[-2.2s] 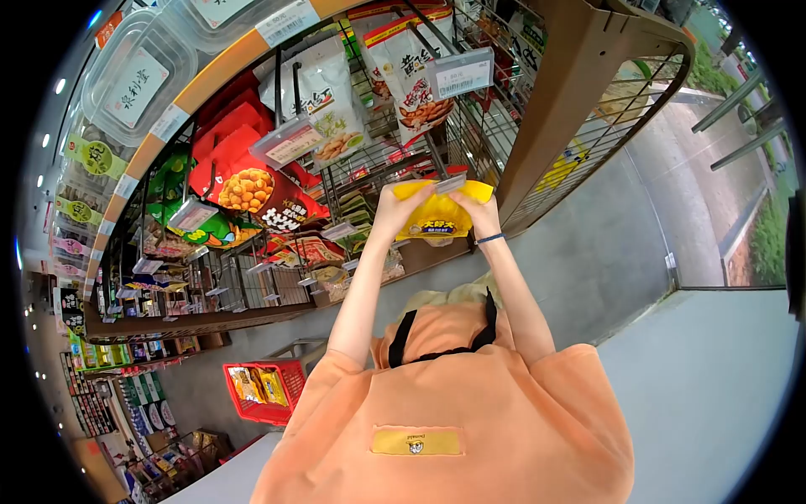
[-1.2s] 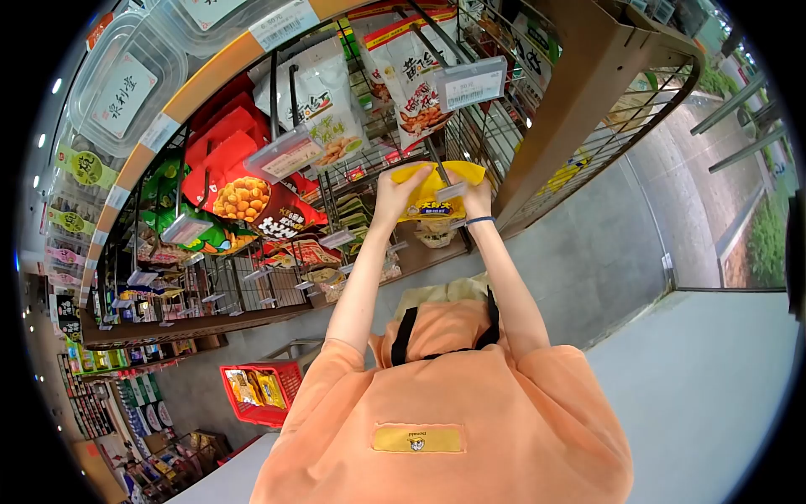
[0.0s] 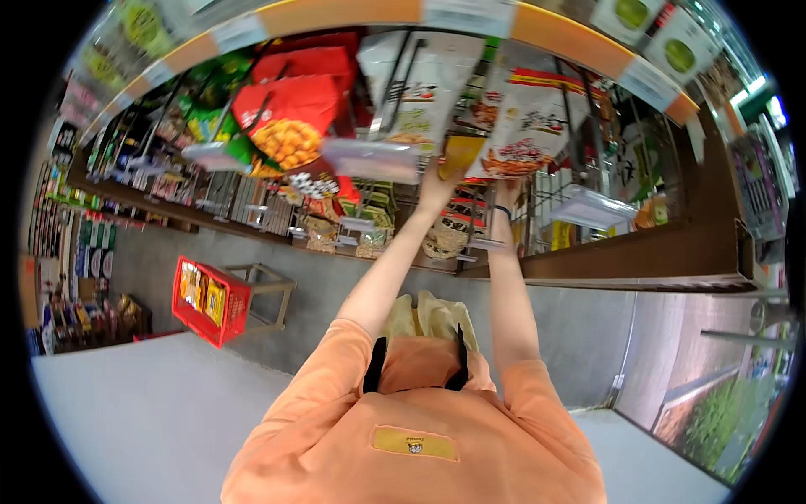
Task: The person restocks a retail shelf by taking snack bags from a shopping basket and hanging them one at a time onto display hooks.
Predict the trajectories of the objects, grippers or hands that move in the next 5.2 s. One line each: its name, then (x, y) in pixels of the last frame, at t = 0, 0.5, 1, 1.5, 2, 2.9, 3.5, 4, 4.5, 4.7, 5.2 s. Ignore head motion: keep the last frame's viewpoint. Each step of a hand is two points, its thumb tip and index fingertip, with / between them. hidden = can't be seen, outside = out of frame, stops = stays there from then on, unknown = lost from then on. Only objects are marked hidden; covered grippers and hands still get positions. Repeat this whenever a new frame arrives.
yellow snack bag with blue label: (215, 301) (215, 301) (215, 301) (215, 301) (215, 301) (222, 305) (207, 323) (187, 348) (231, 374) (264, 388) (352, 424)
left hand: (459, 169)/(449, 145) (387, 330)/(389, 317) (271, 384)/(272, 374) (237, 379)/(239, 373) (211, 331)/(215, 328) (208, 311)/(213, 315) (193, 330)/(200, 328) (175, 358)/(176, 354) (215, 368)/(220, 367) (248, 383)/(253, 380) (340, 420)/(346, 415)
right hand: (500, 168)/(518, 160) (438, 221)/(465, 211) (292, 351)/(293, 347) (251, 331)/(251, 329) (213, 291)/(214, 287) (213, 287)/(220, 283) (200, 308)/(203, 304) (191, 344)/(191, 340) (239, 379)/(241, 373) (276, 397)/(279, 393) (369, 430)/(369, 425)

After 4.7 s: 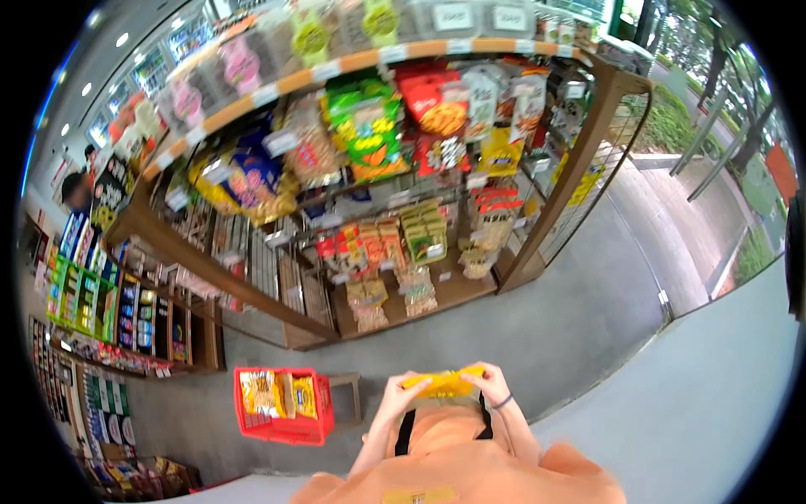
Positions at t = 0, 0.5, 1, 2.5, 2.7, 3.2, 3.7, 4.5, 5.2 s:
yellow snack bag with blue label: (445, 383) (543, 350) (559, 273) (531, 178) (528, 178) (513, 164) (509, 161) (506, 167) (500, 162)
left hand: (429, 383)/(430, 380) (535, 343)/(533, 344) (554, 263)/(550, 264) (528, 161)/(524, 164) (526, 161)/(523, 164) (502, 152)/(501, 153) (497, 148)/(495, 150) (507, 170)/(498, 165) (514, 236)/(507, 233)
right hand: (464, 377)/(463, 374) (556, 343)/(553, 342) (570, 264)/(568, 264) (539, 171)/(537, 170) (536, 171)/(533, 170) (526, 146)/(525, 146) (521, 144)/(521, 140) (521, 163)/(517, 165) (516, 182)/(519, 181)

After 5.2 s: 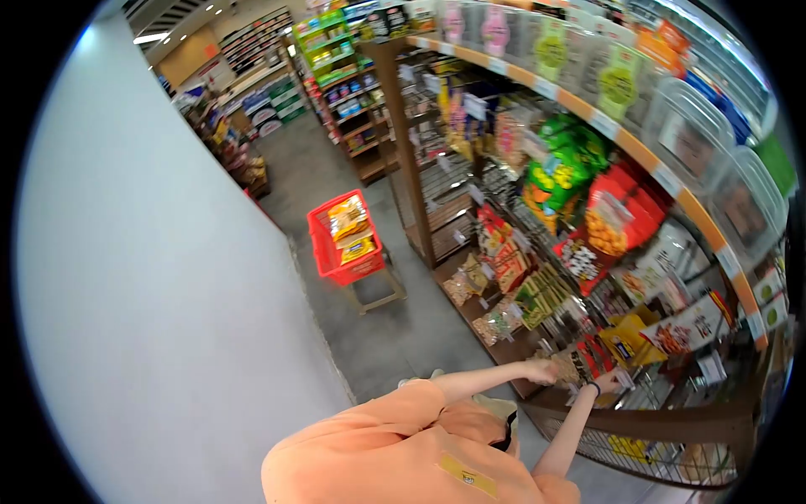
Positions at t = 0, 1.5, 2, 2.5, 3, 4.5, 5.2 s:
yellow snack bag with blue label: (358, 248) (358, 248) (355, 251) (361, 260) (355, 259) (420, 349) (491, 415)
left hand: (553, 383)/(556, 377) (327, 299)/(327, 299) (338, 251)/(339, 253) (350, 257)/(351, 263) (342, 253)/(340, 256) (411, 330)/(424, 326) (503, 399)/(506, 398)
right hand: (619, 368)/(623, 372) (368, 260)/(369, 258) (363, 241)/(370, 235) (365, 241)/(372, 241) (362, 250)/(366, 251) (422, 366)/(437, 366) (508, 432)/(519, 430)

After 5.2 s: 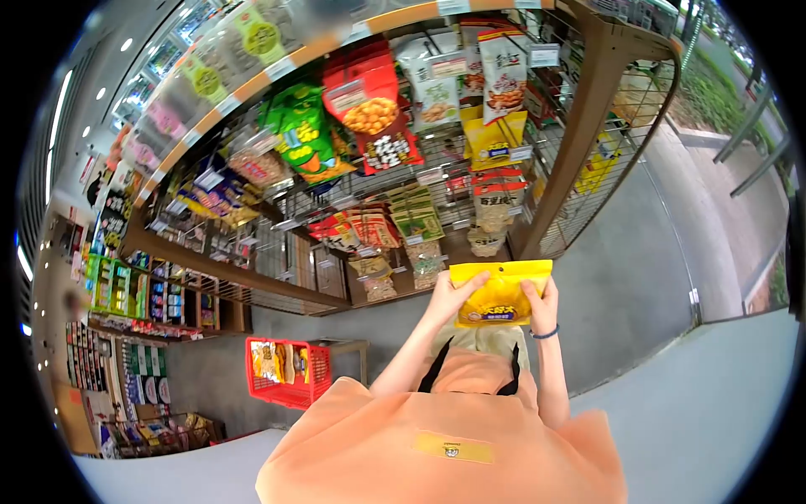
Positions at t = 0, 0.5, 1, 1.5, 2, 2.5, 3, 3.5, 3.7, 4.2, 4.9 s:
yellow snack bag with blue label: (499, 294) (502, 215) (508, 179) (509, 168) (504, 164) (498, 147) stops
left hand: (485, 276)/(486, 273) (497, 199)/(496, 199) (504, 164)/(502, 165) (506, 151)/(504, 152) (503, 144)/(500, 148) (494, 131)/(491, 131) (493, 155)/(490, 155) (493, 174)/(480, 170) (494, 205)/(476, 197) (432, 370)/(426, 365) (383, 430)/(383, 431)
right hand: (524, 282)/(526, 271) (521, 203)/(520, 200) (526, 168)/(525, 166) (527, 161)/(525, 158) (520, 151)/(520, 151) (513, 130)/(515, 129) (513, 149)/(512, 150) (514, 165)/(519, 163) (515, 177)/(526, 172) (461, 327)/(462, 325) (366, 375)/(366, 373)

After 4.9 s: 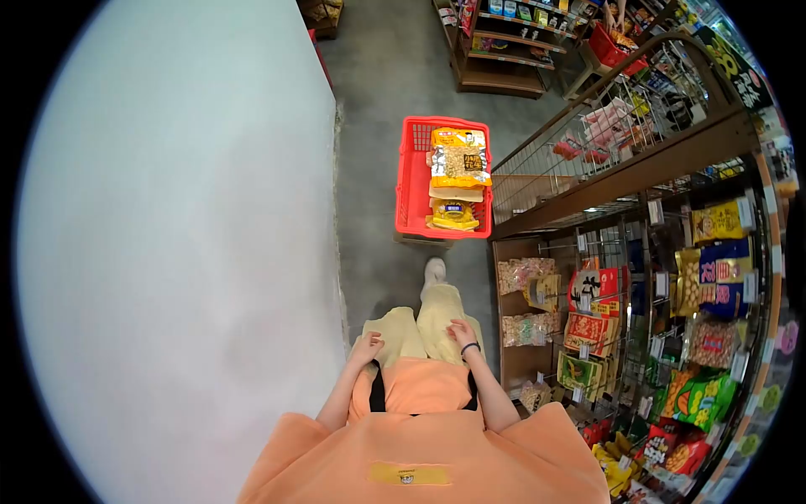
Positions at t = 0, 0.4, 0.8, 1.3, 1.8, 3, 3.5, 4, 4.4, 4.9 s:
yellow snack bag with blue label: (453, 214) (453, 214) (453, 214) (447, 224) (444, 224) (500, 322) (517, 498) outside outside (570, 493)
left hand: (383, 342)/(378, 334) (421, 266)/(418, 261) (428, 220)/(424, 218) (432, 210)/(432, 213) (431, 213)/(430, 219) (517, 300)/(508, 294) (522, 493)/(537, 497) outside outside (584, 491)/(596, 486)
right hand: (453, 325)/(453, 320) (479, 251)/(478, 248) (468, 215)/(471, 208) (465, 206)/(469, 213) (452, 215)/(457, 211) (515, 342)/(517, 334) outside/(523, 501) outside outside (577, 501)/(575, 497)

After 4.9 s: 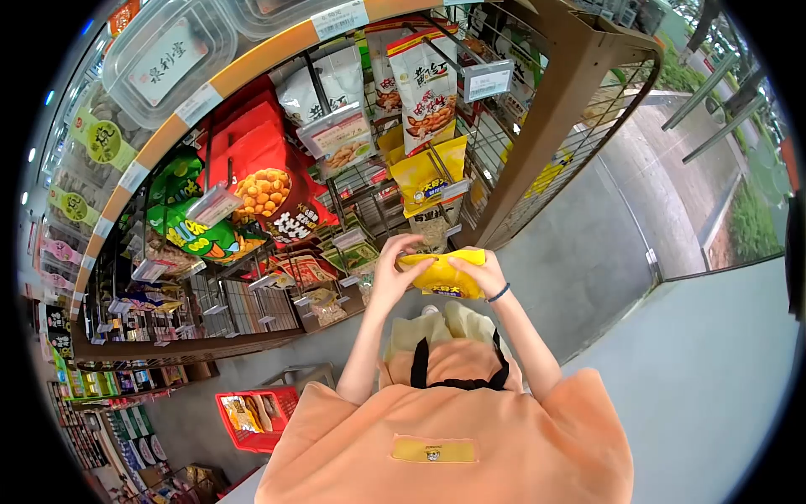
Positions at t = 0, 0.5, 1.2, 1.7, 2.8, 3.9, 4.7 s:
yellow snack bag with blue label: (445, 273) (449, 241) (447, 208) (446, 201) (435, 184) stops
left hand: (428, 263)/(419, 240) (435, 228)/(426, 209) (437, 193)/(421, 188) (437, 183)/(417, 183) (427, 168)/(416, 163) (435, 260)/(431, 253) (377, 431)/(372, 424)
right hand: (453, 262)/(450, 260) (458, 225)/(453, 224) (462, 191)/(458, 186) (458, 181)/(455, 178) (447, 160)/(446, 158) (464, 207)/(464, 205) (382, 365)/(384, 364)

